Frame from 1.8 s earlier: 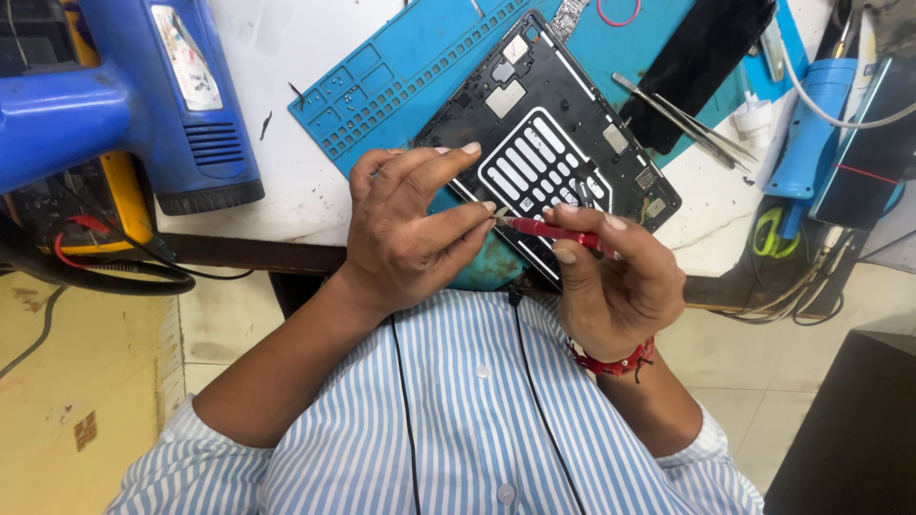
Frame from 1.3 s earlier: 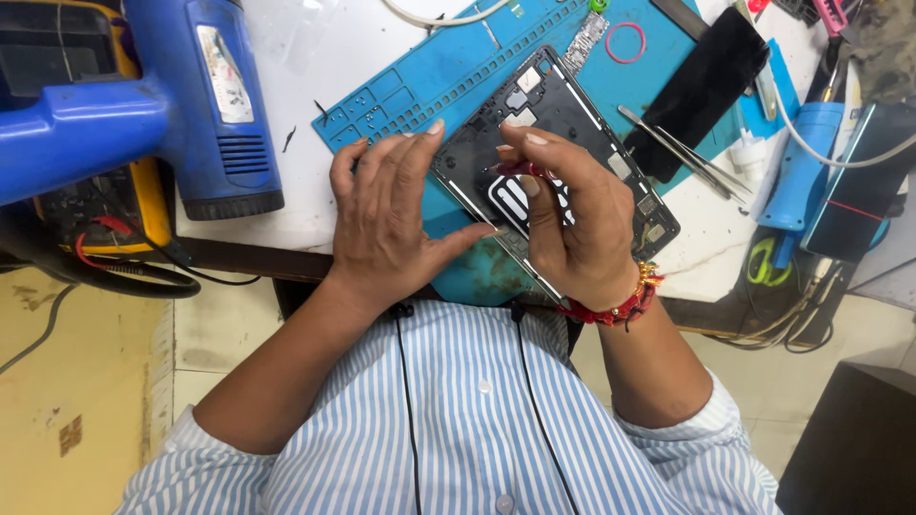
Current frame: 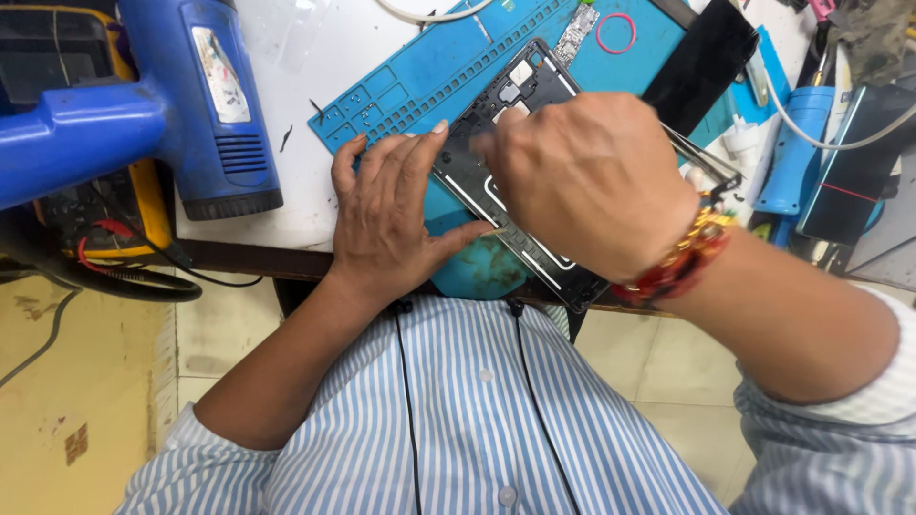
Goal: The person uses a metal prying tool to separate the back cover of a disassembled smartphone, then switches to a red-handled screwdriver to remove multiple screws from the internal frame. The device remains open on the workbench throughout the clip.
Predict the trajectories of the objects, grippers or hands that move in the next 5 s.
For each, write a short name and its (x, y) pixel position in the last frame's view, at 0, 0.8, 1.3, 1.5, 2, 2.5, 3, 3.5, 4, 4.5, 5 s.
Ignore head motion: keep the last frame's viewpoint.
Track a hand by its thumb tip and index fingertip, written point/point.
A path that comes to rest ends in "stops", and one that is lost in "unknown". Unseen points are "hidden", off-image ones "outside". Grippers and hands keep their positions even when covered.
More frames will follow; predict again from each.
red precision screwdriver: hidden (503, 190) (535, 201) (540, 196) (524, 208) (478, 153) (453, 147) (465, 138) (477, 129) (491, 119) (566, 181)
opened black smartphone: (544, 175) (551, 158) (552, 158) (552, 155) (555, 155) (553, 158) (551, 157) (556, 163) (555, 164) (556, 171) (557, 157)
left hand: (492, 233)/(436, 128) (492, 230)/(439, 127) (478, 223)/(459, 190) (472, 214)/(461, 206) (466, 209)/(456, 204) (481, 207)/(405, 121) (477, 200)/(410, 111) (475, 200)/(407, 114) (475, 201)/(408, 113) (473, 203)/(418, 121) (467, 203)/(465, 160)
right hand: (488, 158)/(527, 156) (493, 204)/(503, 171) (538, 211)/(570, 176) (542, 207)/(576, 174) (519, 220)/(553, 186) (484, 160)/(497, 117) (441, 154)/(458, 132) (447, 154)/(470, 129) (441, 168)/(465, 133) (468, 133)/(489, 112) (571, 188)/(607, 163)

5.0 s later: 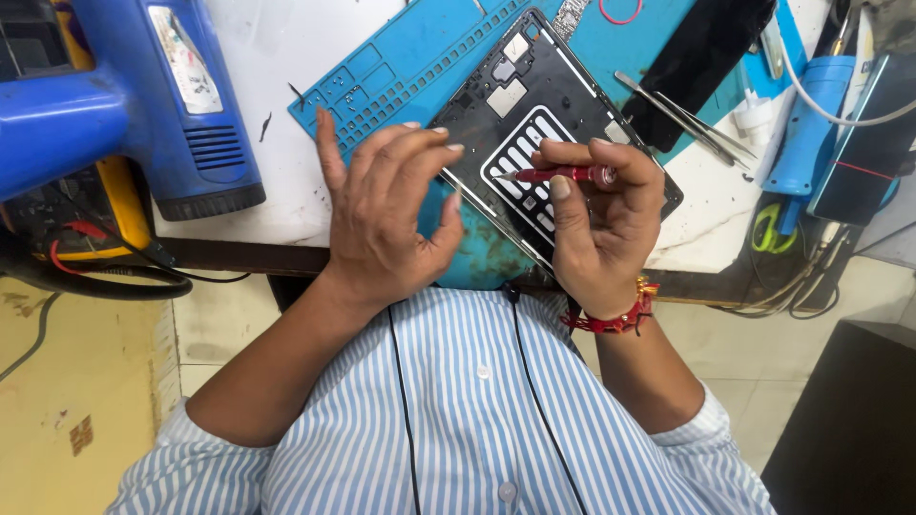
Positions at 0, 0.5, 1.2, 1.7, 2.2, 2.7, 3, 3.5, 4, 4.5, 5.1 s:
red precision screwdriver: (558, 175) (568, 179) (555, 195) (551, 178) (636, 31) (611, 18) (596, 32) (604, 70) (611, 104) (618, 136) (570, 170)
left hand: (455, 199)/(451, 154) (489, 210)/(480, 193) (483, 206)/(474, 201) (497, 217)/(475, 181) (504, 225)/(477, 186) (504, 221)/(477, 183) (501, 222)/(474, 186) (503, 222)/(478, 188) (502, 217)/(477, 188) (498, 212)/(481, 189) (498, 201)/(490, 186)
right hand: (564, 182)/(602, 156) (586, 179)/(621, 146) (568, 200)/(610, 170) (562, 186)/(606, 134) (644, 34)/outside (619, 18)/(650, 9) (619, 38)/(641, 23) unknown

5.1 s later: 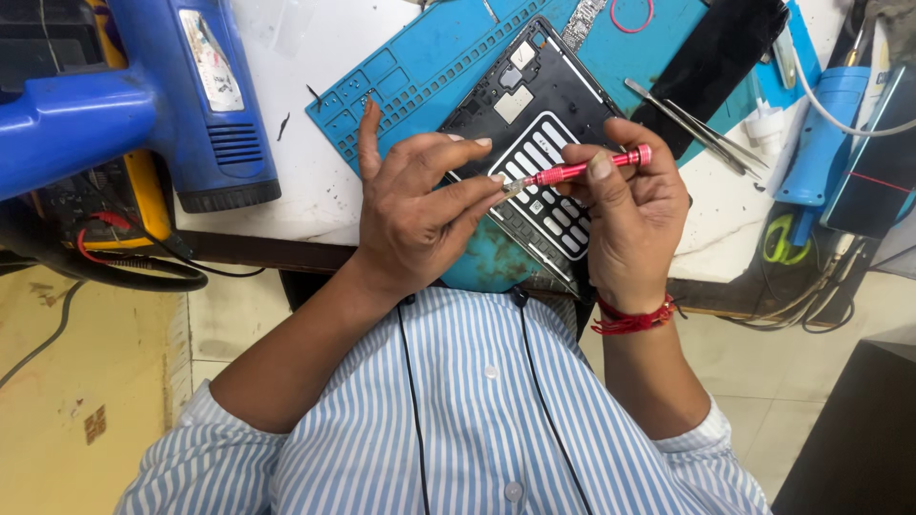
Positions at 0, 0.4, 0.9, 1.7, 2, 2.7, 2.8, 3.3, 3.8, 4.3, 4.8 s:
red precision screwdriver: (575, 170) (576, 182) (569, 193) (546, 82) (522, 71) (567, 67) (574, 67) (609, 64) (606, 121) (608, 132) (623, 165)
left hand: (504, 201)/(496, 185) (498, 199)/(490, 192) (498, 200)/(490, 191) (513, 209)/(488, 172) (516, 206)/(490, 175) (514, 208)/(489, 174) (515, 207)/(490, 174) (513, 209)/(492, 177) (507, 206)/(491, 176) (504, 204)/(489, 172) (524, 196)/(510, 145)
right hand: (606, 159)/(613, 125) (591, 179)/(610, 144) (567, 193)/(600, 152) (538, 79)/(555, 35) (508, 81)/(542, 61) (510, 70)/(554, 63) (504, 72)/(551, 64) (576, 80)/(596, 63) (599, 128)/(638, 94) (625, 127)/(657, 95) (637, 166)/(668, 142)

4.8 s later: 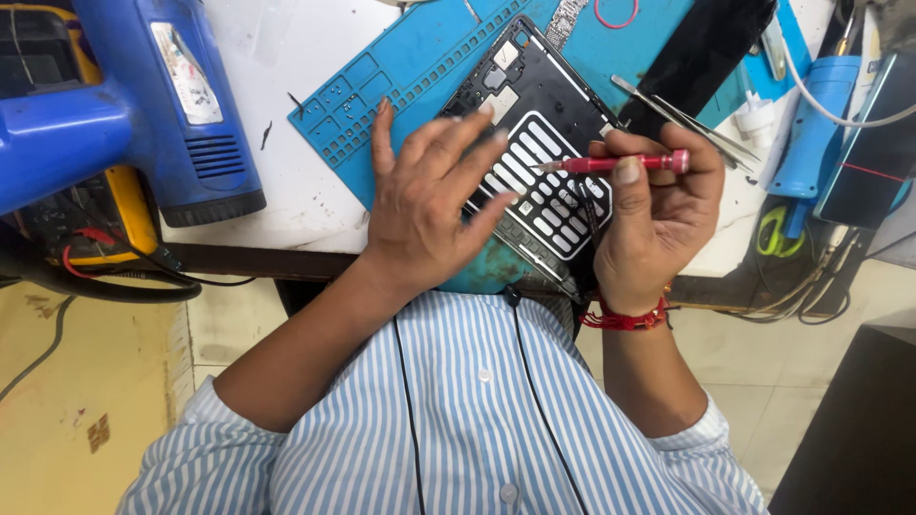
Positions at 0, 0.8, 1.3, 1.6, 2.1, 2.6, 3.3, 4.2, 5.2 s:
red precision screwdriver: (613, 164) (594, 186) (592, 193) (589, 208) (589, 166) (540, 112) (532, 89) (554, 157) (514, 127)
left hand: (514, 198)/(498, 146) (518, 209)/(508, 182) (515, 208)/(506, 200) (518, 209)/(509, 200) (522, 209)/(483, 139) (516, 200)/(452, 116) (512, 197)/(459, 117) (490, 181)/(479, 168) (508, 190)/(467, 120)
right hand: (626, 165)/(657, 139) (609, 184)/(645, 156) (609, 194)/(646, 169) (594, 208)/(638, 185) (589, 176)/(633, 141) (530, 111)/(546, 70) (510, 98)/(524, 63) (558, 159)/(589, 123) (512, 122)/(513, 95)

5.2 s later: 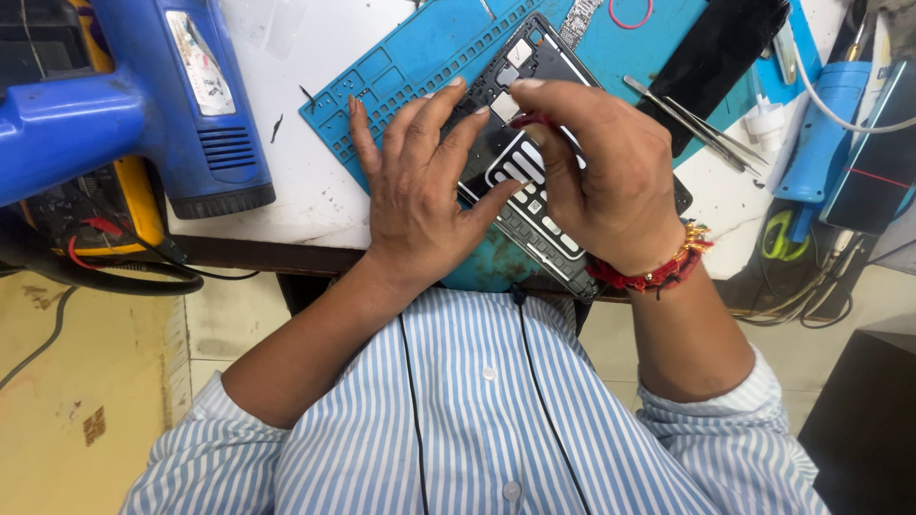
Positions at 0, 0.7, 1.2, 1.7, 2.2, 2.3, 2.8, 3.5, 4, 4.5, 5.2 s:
red precision screwdriver: (531, 120) (521, 121) (591, 120) (667, 119) (609, 173) (606, 177) (605, 181) (597, 193) (589, 199) (637, 91) (617, 67)
left hand: (519, 185)/(479, 115) (518, 183)/(477, 117) (518, 185)/(479, 119) (522, 195)/(494, 130) (526, 198)/(515, 159) (524, 199)/(517, 172) (520, 198)/(515, 190) (519, 197)/(516, 187) (517, 195)/(511, 185) (533, 206)/(508, 153) (530, 200)/(501, 144)
right hand: (529, 116)/(531, 88) (526, 114)/(567, 108) (526, 120)/(569, 104) (641, 131)/(676, 89) (624, 173)/(665, 140) (624, 173)/(661, 140) (625, 177)/(662, 148) (605, 197)/(650, 165) (590, 204)/(642, 167) (638, 103)/(692, 54) (595, 70)/(637, 59)

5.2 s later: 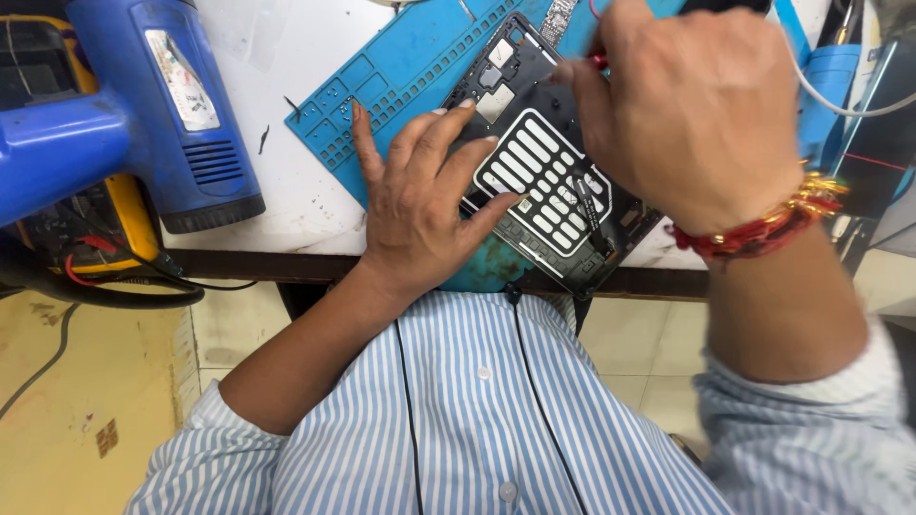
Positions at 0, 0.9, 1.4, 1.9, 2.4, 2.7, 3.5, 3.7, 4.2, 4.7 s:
red precision screwdriver: (593, 63) (558, 72) (612, 68) (572, 139) (570, 153) (571, 155) (488, 112) (501, 97) (484, 94) (472, 104)
left hand: (518, 201)/(486, 146) (518, 199)/(478, 120) (517, 202)/(474, 119) (510, 190)/(485, 149) (497, 182)/(487, 175) (496, 183)/(486, 176) (498, 184)/(406, 98) (496, 183)/(404, 94) (502, 183)/(415, 91) (514, 189)/(417, 95)
right hand: (571, 68)/(612, 54) (576, 62)/(605, 53) (593, 66)/(612, 44) (576, 142)/(612, 109) (587, 156)/(620, 117) (586, 160)/(619, 120) (492, 117)/(503, 68) (491, 102)/(499, 57) (471, 103)/(507, 84) (487, 97)/(521, 88)

